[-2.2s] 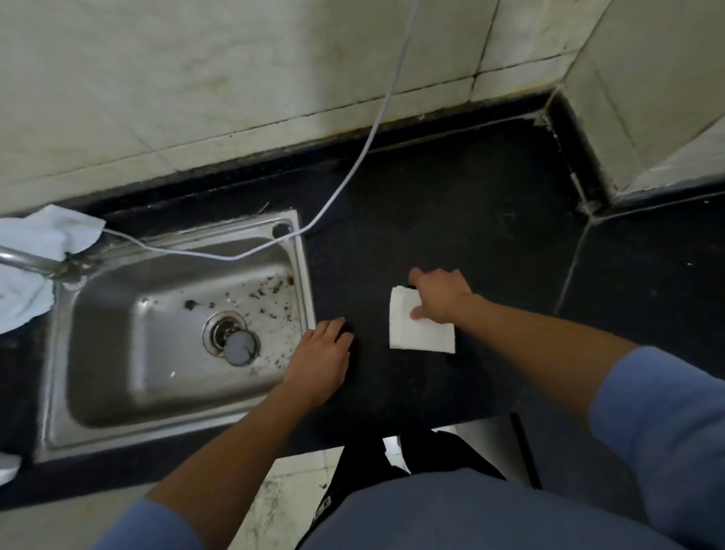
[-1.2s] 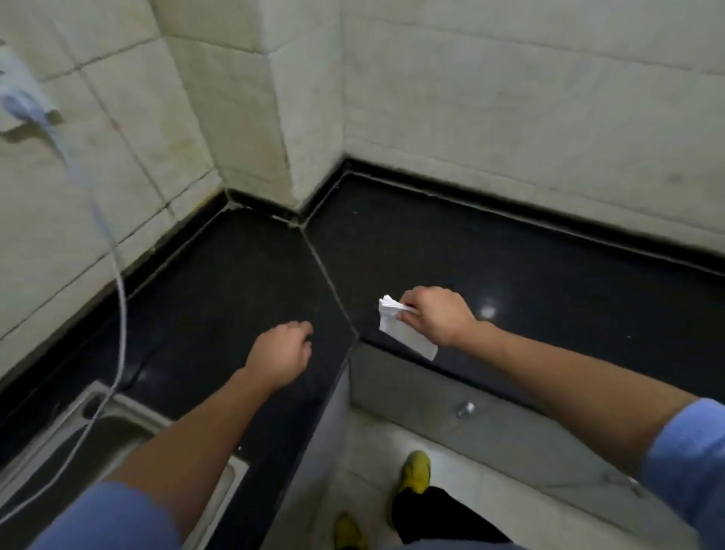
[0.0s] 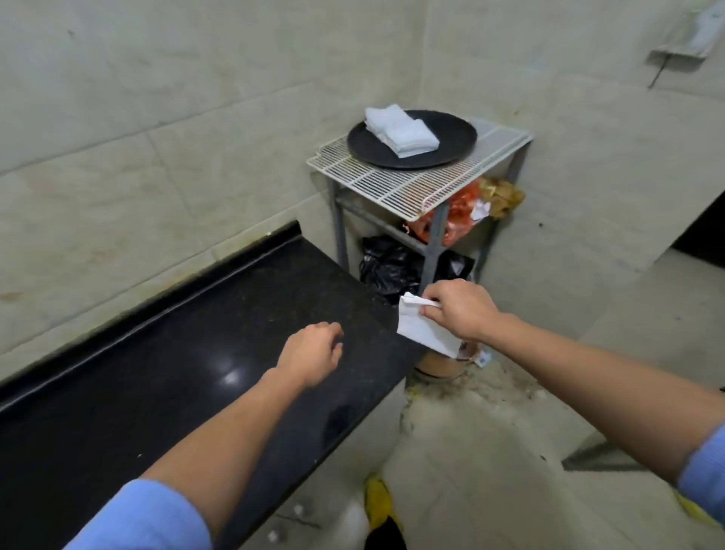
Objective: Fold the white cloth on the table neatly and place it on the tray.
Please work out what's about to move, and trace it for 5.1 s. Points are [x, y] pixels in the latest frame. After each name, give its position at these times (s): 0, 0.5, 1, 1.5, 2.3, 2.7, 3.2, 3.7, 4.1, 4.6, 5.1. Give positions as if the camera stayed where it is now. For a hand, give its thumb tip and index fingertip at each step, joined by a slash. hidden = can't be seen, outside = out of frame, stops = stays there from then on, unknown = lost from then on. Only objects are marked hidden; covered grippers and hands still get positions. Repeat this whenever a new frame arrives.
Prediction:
white cloth: [426, 324] [442, 146] [410, 84] [393, 104] [397, 98] hidden hidden hidden hidden hidden hidden
left hand: [340, 340]/[340, 331] [375, 195]/[376, 196] [384, 147]/[382, 146] [384, 157]/[380, 155] [346, 176]/[340, 177] [252, 359]/[244, 362] outside unknown
right hand: [419, 307]/[429, 310] [445, 130]/[447, 131] [407, 74]/[404, 77] [380, 100]/[375, 101] [341, 108]/[333, 104] [259, 265]/[257, 266] outside unknown

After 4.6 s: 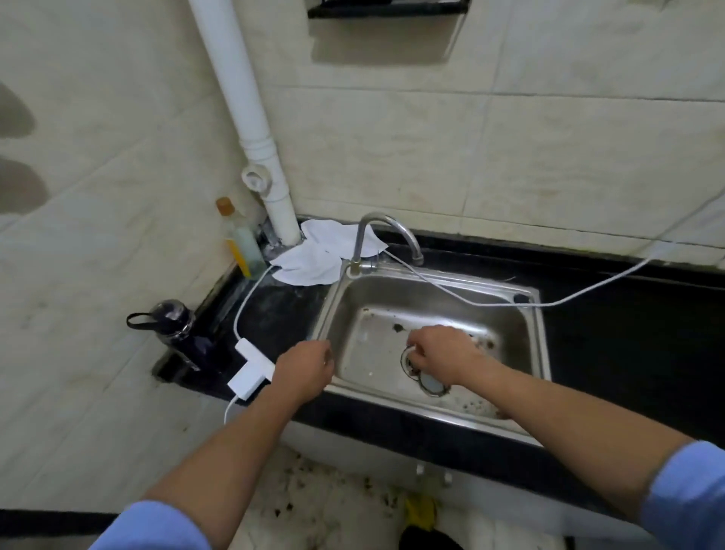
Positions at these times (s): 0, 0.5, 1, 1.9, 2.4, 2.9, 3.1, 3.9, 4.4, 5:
white cloth: [307, 264] [307, 264] [307, 261] [483, 342] [717, 431] [674, 422] [680, 426] [684, 411] [683, 431] [648, 405]
left hand: [331, 357]/[328, 354] [315, 291]/[312, 287] [314, 274]/[319, 275] [467, 324]/[474, 322] [698, 388]/[704, 395] [653, 443]/[662, 447] [646, 398]/[649, 390] [625, 378]/[600, 373] [615, 407]/[606, 407] [607, 386]/[615, 386]
right hand: [408, 348]/[408, 341] [378, 308]/[379, 306] [380, 319]/[385, 318] [559, 424]/[559, 420] outside outside outside outside outside [695, 444]/[699, 440]

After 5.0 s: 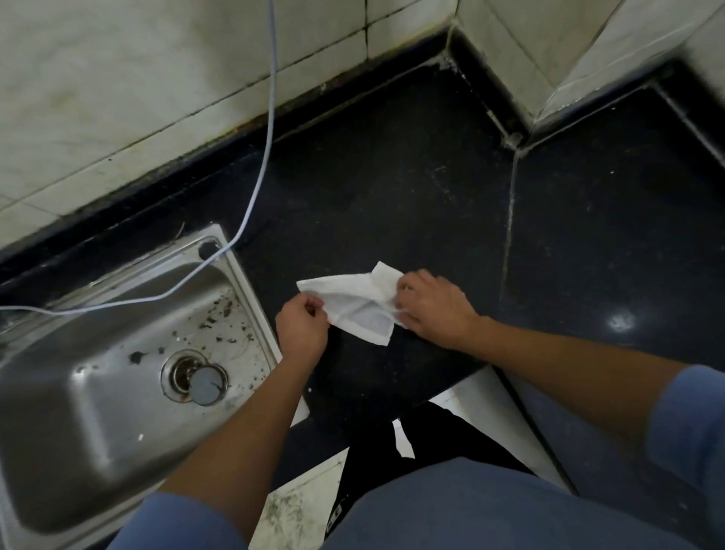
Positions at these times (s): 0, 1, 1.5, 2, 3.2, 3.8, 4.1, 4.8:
white cloth: [357, 303] [359, 271] [363, 278] [366, 303] [362, 298] [364, 303] [359, 303] [331, 313]
left hand: [316, 311]/[323, 305] [372, 327]/[367, 314] [341, 335]/[345, 333] [341, 373]/[345, 366] [319, 327]/[320, 322] [316, 336]/[318, 314] [292, 343]/[291, 326] [305, 334]/[307, 315]
right hand: [404, 312]/[406, 304] [416, 280]/[409, 273] [408, 335]/[404, 318] [432, 349]/[429, 347] [392, 312]/[390, 308] [417, 287]/[429, 270] [390, 279]/[394, 274] [354, 311]/[343, 294]

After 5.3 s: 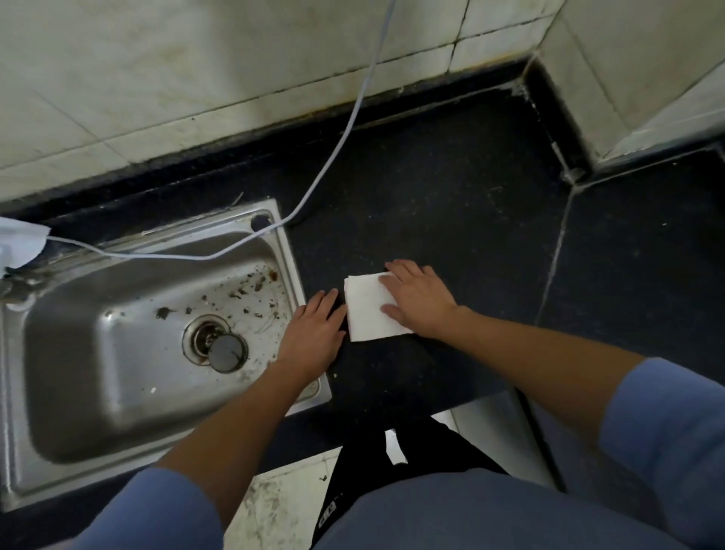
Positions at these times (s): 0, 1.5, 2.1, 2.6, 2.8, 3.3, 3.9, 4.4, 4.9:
white cloth: [377, 306] outside outside hidden hidden hidden hidden hidden hidden
left hand: [342, 332]/[343, 303] outside outside unknown
right hand: [383, 304]/[381, 272] outside outside unknown

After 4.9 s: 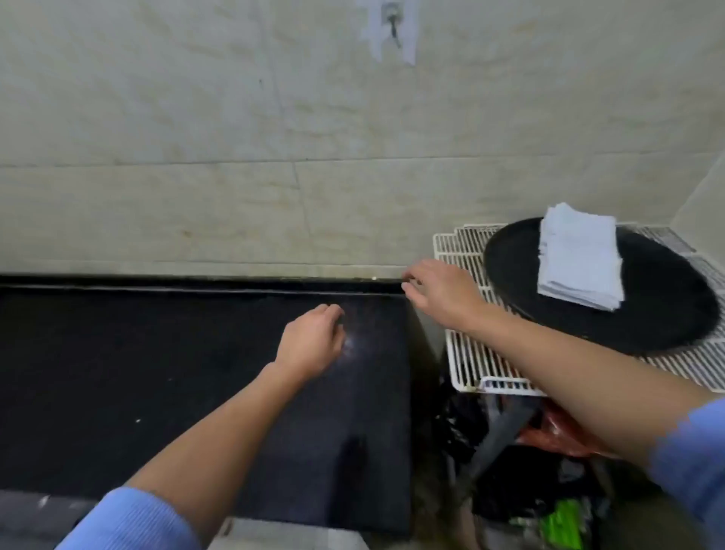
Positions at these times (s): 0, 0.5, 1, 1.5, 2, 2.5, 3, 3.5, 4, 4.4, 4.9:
left hand: [341, 324]/[341, 313] outside outside outside outside unknown
right hand: [404, 282]/[405, 276] [29, 428]/[40, 415] outside outside outside outside outside outside outside outside outside

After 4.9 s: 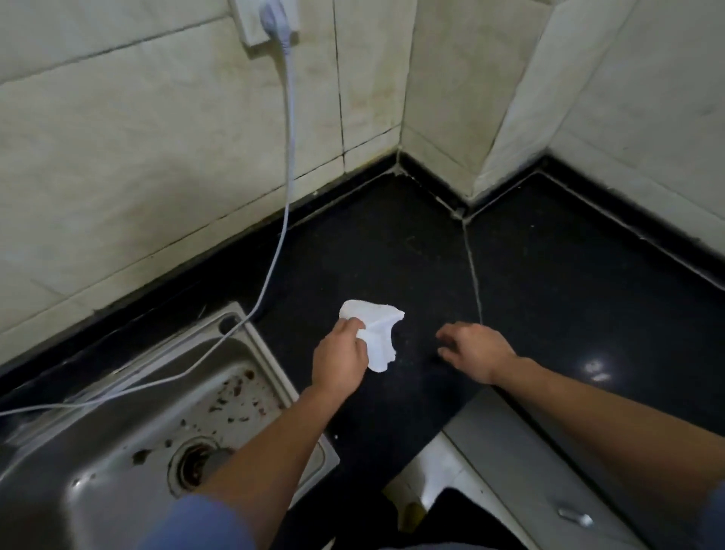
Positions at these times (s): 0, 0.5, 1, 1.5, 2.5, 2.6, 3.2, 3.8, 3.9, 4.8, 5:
white cloth: [373, 330] [372, 344] [399, 347] [382, 330] [381, 322] [379, 321] [406, 343] [401, 328] stops
left hand: [353, 338]/[360, 332] [344, 341]/[339, 339] [377, 363]/[370, 358] [324, 337]/[326, 325] [346, 376]/[334, 371] [357, 381]/[353, 377] [378, 411]/[378, 408] [343, 331]/[345, 330] [341, 331]/[339, 325] [362, 366]/[359, 347] [353, 374]/[349, 361]
right hand: [438, 349]/[437, 336] [397, 318]/[400, 311] [428, 336]/[428, 332] [420, 296]/[425, 294] [442, 328]/[432, 310] [443, 349]/[430, 338] [460, 353]/[454, 349] [434, 298]/[437, 294] [434, 296]/[437, 288] [435, 313]/[441, 305] [425, 308]/[427, 305]

